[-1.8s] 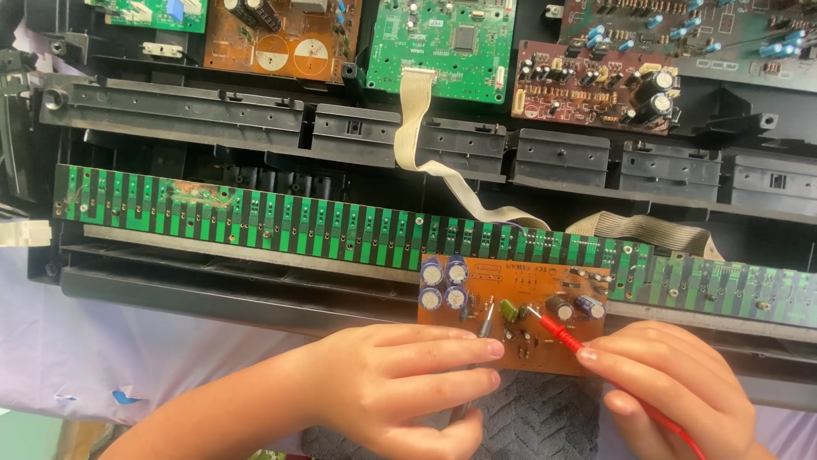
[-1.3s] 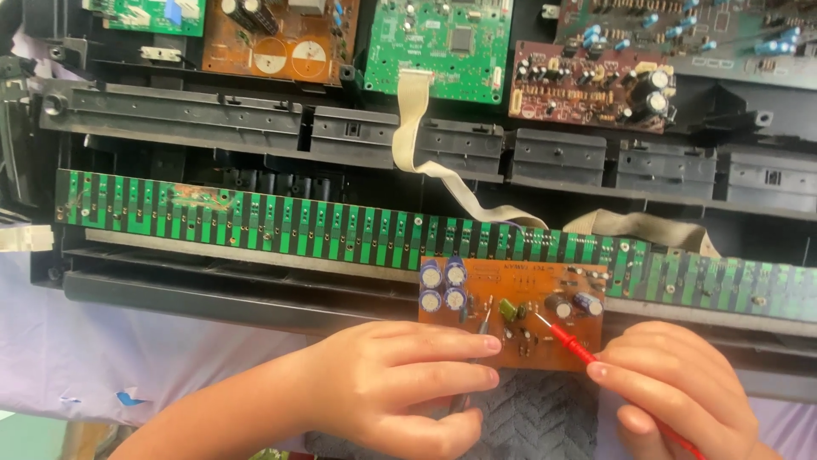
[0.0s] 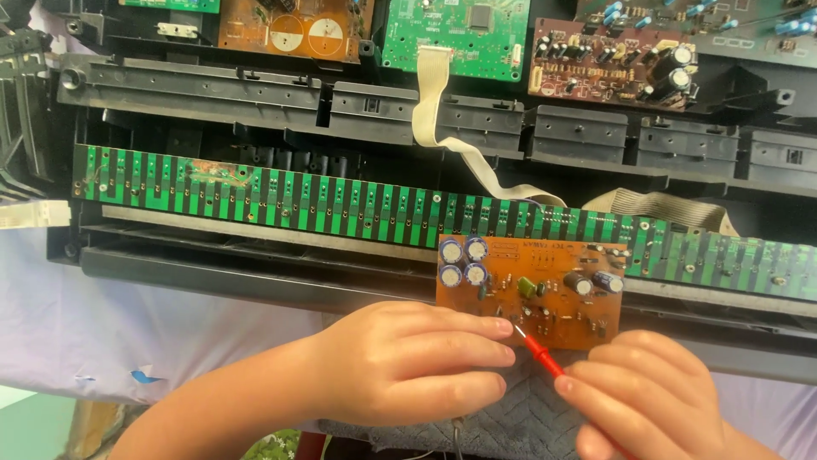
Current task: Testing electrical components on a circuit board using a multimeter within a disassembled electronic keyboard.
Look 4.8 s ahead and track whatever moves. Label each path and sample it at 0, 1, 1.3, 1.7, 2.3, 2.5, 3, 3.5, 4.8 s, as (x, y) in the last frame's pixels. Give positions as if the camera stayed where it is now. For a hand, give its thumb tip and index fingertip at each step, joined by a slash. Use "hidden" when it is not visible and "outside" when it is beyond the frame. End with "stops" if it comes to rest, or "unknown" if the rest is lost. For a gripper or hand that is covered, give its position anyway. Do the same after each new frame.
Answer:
red multimeter probe: (564, 379) (559, 382) (578, 372) (574, 378) (569, 373) (571, 372) (572, 373) (570, 376) (602, 379)
right hand: (582, 448)/(564, 380) (583, 445)/(558, 384) (601, 435)/(573, 373) (598, 440)/(574, 381) (593, 439)/(571, 379) (591, 437)/(569, 375) (595, 438)/(571, 378) (592, 440)/(570, 381) (645, 437)/(603, 380)

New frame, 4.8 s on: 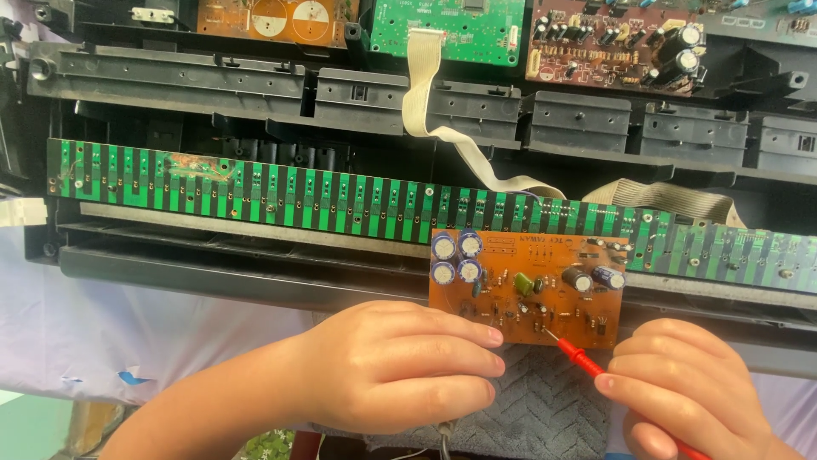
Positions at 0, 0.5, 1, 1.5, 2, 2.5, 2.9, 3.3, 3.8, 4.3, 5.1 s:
red multimeter probe: (604, 378) (597, 382) (598, 385) (564, 378) (573, 318) (549, 295) (547, 296) (544, 301) (544, 308) (551, 305) (541, 302)
black multimeter probe: (465, 376) (465, 373) (464, 374) (461, 367) (470, 370) (459, 359) (449, 350) (446, 342) stops
left hand: (473, 389)/(480, 389) (471, 388)/(481, 390) (474, 389)/(481, 389) (471, 383)/(479, 376) (479, 389)/(480, 380) (466, 386)/(467, 377) (454, 360)/(458, 355) (446, 348)/(460, 344) stops
right hand: (649, 440)/(604, 378) (638, 442)/(599, 384) (632, 437)/(599, 389) (582, 436)/(565, 389) (602, 353)/(572, 320) (559, 302)/(544, 296) (567, 314)/(545, 303) (560, 320)/(544, 308) (558, 334)/(540, 313) (572, 326)/(548, 310) (558, 324)/(541, 307)

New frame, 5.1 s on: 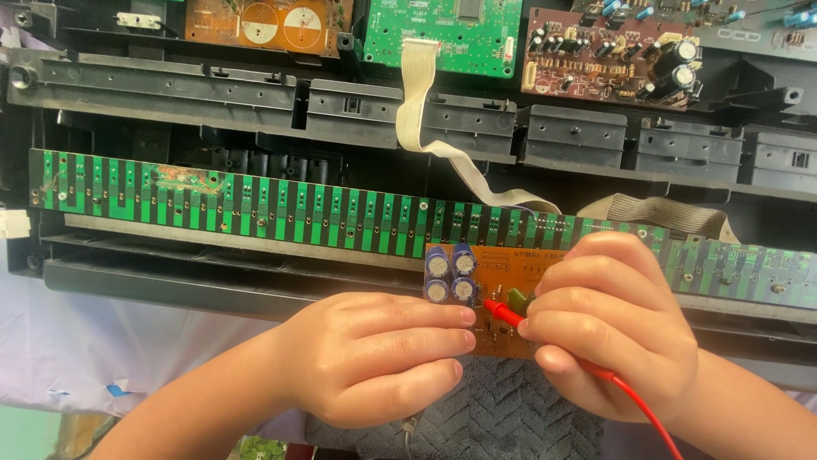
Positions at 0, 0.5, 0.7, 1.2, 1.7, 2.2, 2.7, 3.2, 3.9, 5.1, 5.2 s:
red multimeter probe: (534, 331) (537, 327) (536, 325) (543, 335) (519, 365) (523, 365) (539, 372) (576, 362) (595, 352) (700, 285) (686, 279)
black multimeter probe: (437, 368) (436, 368) (435, 368) (434, 369) (424, 368) (430, 368) (438, 378) (450, 392) (472, 373) (471, 374) (464, 382)
left hand: (442, 376)/(452, 371) (442, 377)/(451, 373) (443, 379)/(451, 373) (440, 379)/(450, 374) (424, 381)/(441, 373) (431, 380)/(442, 375) (442, 392)/(454, 385) (452, 409)/(458, 403) (472, 401)/(492, 375) (475, 397)/(494, 397) (472, 408)/(487, 411)
right hand: (551, 358)/(534, 334) (556, 356)/(536, 330) (553, 357)/(536, 326) (559, 371)/(536, 333) (526, 419)/(512, 361) (530, 411)/(519, 362) (549, 409)/(538, 370) (585, 366)/(578, 364) (615, 377)/(599, 358) (714, 266)/(698, 289) (710, 270)/(679, 280)

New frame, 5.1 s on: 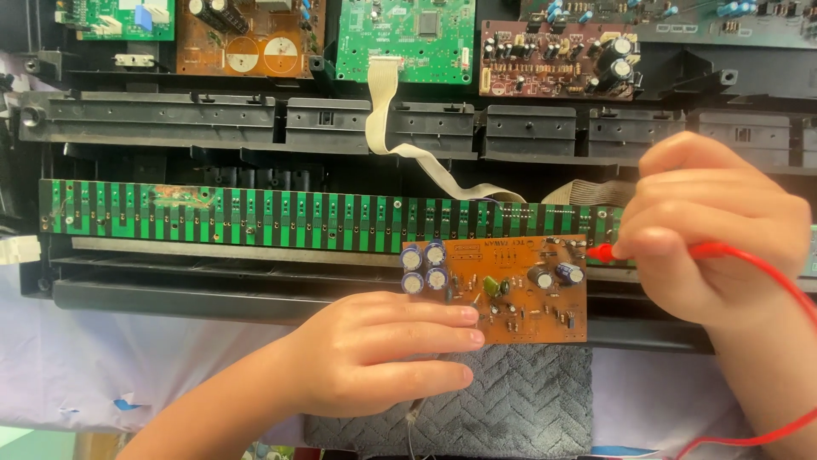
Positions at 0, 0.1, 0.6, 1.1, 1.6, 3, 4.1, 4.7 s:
red multimeter probe: (636, 252) (624, 247) (532, 295) (503, 293) (496, 285) (512, 268) (592, 300) (598, 310)
black multimeter probe: (446, 354) (437, 360) hidden hidden hidden (415, 354) (435, 342) (466, 389)
left hand: (450, 375)/(467, 373) (444, 382)/(459, 384) (447, 400)/(443, 398) (440, 395)/(441, 383) (437, 371)/(433, 367) (431, 374)/(430, 361) (441, 408)/(447, 389) (471, 441)/(471, 405)
right hand: (638, 231)/(640, 258) (637, 235)/(624, 252) (529, 324)/(516, 290) (498, 323)/(493, 290) (492, 312)/(484, 280) (523, 278)/(512, 271) (655, 308)/(600, 303) (614, 315)/(619, 319)

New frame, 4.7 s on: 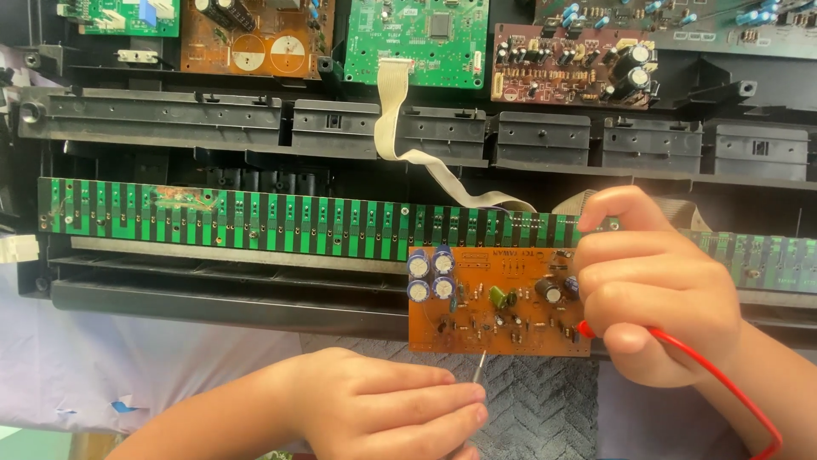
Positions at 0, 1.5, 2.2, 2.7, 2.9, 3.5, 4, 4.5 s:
red multimeter probe: (610, 330) (601, 321) (588, 328) (570, 342) (576, 342) (587, 341) (591, 326) (608, 318)
black multimeter probe: (470, 404) (473, 387) stops
left hand: (474, 458)/(475, 420) (480, 411)/(470, 410) (476, 398)/(476, 398) (467, 395)/(463, 410) (467, 397)/(461, 411) stops
right hand: (630, 340)/(630, 337) (625, 328)/(608, 325) (616, 334)/(591, 332) (606, 375)/(572, 345) (608, 386)/(576, 349) (618, 372)/(595, 348) (625, 330)/(612, 334) (642, 323)/(626, 328)

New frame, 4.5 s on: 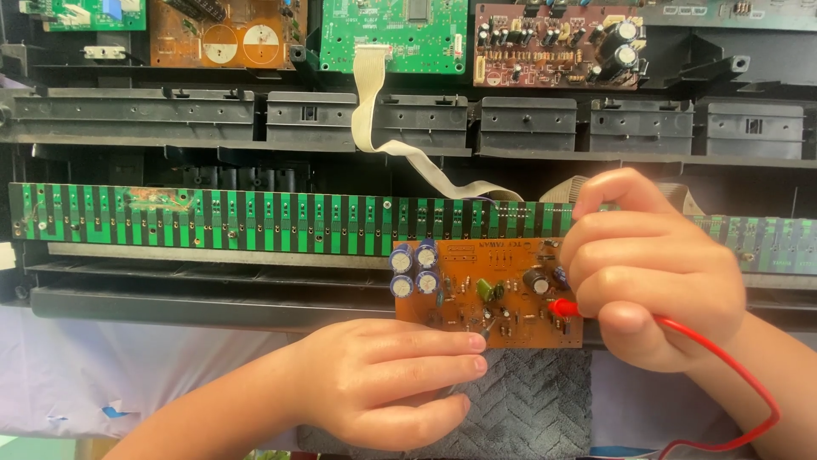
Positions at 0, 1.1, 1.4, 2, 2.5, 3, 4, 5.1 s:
red multimeter probe: (595, 313) (643, 300) (606, 289) (612, 285) (634, 265) (625, 257) (630, 265) (619, 296)
black multimeter probe: (457, 381) (459, 378) (459, 378) (459, 378) (458, 379) (475, 372) (542, 272) (548, 291)
left hand: (456, 401)/(450, 411) (456, 401)/(452, 407) (457, 399)/(452, 408) (456, 403)/(450, 408) (455, 403)/(452, 407) (469, 379)/(494, 372) (550, 281)/(550, 275) (546, 289)/(559, 280)
right hand: (628, 320)/(615, 322) (755, 357)/(658, 314) (657, 316)/(623, 301) (675, 292)/(632, 295) (694, 228)/(656, 278) (620, 221)/(617, 274) (624, 241)/(612, 274) (589, 285)/(602, 284)

